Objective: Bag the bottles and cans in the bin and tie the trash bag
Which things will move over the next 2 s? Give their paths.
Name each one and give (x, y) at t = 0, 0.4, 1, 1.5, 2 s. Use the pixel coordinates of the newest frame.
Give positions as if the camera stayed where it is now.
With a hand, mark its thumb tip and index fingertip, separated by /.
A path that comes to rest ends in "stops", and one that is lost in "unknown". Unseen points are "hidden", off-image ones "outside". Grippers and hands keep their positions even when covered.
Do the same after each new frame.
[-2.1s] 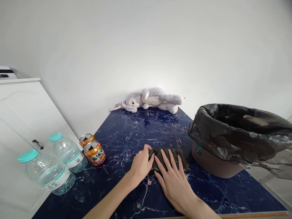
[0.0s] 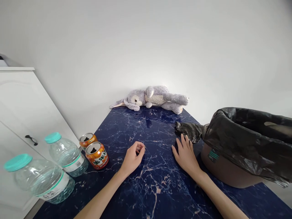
right hand: (173, 147)/(177, 139) (181, 180)/(179, 160) stops

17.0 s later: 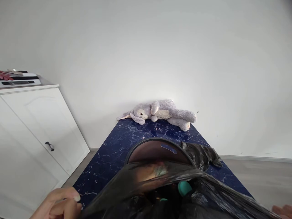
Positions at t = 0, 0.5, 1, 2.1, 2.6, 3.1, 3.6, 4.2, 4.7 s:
black bin liner bag: hidden hidden (169, 161) (164, 169) (159, 169) (169, 181) (164, 165) (166, 168) (165, 171)

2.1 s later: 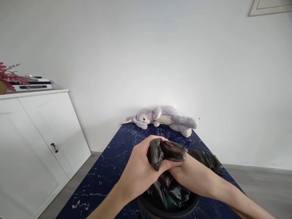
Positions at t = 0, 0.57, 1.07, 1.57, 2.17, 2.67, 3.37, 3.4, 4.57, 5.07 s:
black bin liner bag: (167, 173) (162, 174) (171, 185) (166, 170) (168, 173) (168, 175) (166, 175) (166, 175) (169, 181) (166, 180)
left hand: (178, 160)/(172, 147) (149, 134)/(152, 142) (173, 179)/(179, 180) (165, 173)/(158, 159) (158, 156)/(158, 163) (158, 152)/(158, 172) (158, 139)/(158, 143) (157, 140)/(156, 144) (168, 164)/(162, 145) (155, 150)/(154, 146)

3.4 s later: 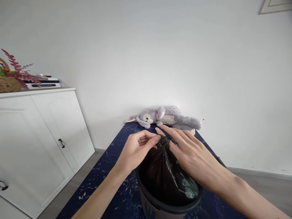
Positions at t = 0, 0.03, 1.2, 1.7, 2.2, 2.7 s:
black bin liner bag: (168, 173) (168, 173) (169, 178) (167, 177) (165, 174) (163, 177)
left hand: (162, 136)/(161, 140) (161, 136)/(160, 140) (171, 159)/(165, 142) (158, 147)/(157, 143) (151, 145)/(157, 145) (153, 148)/(156, 144)
right hand: (178, 146)/(167, 145) (178, 147)/(167, 147) (183, 162)/(162, 164) (191, 168)/(165, 170) (206, 180)/(180, 180) (162, 168)/(162, 157)

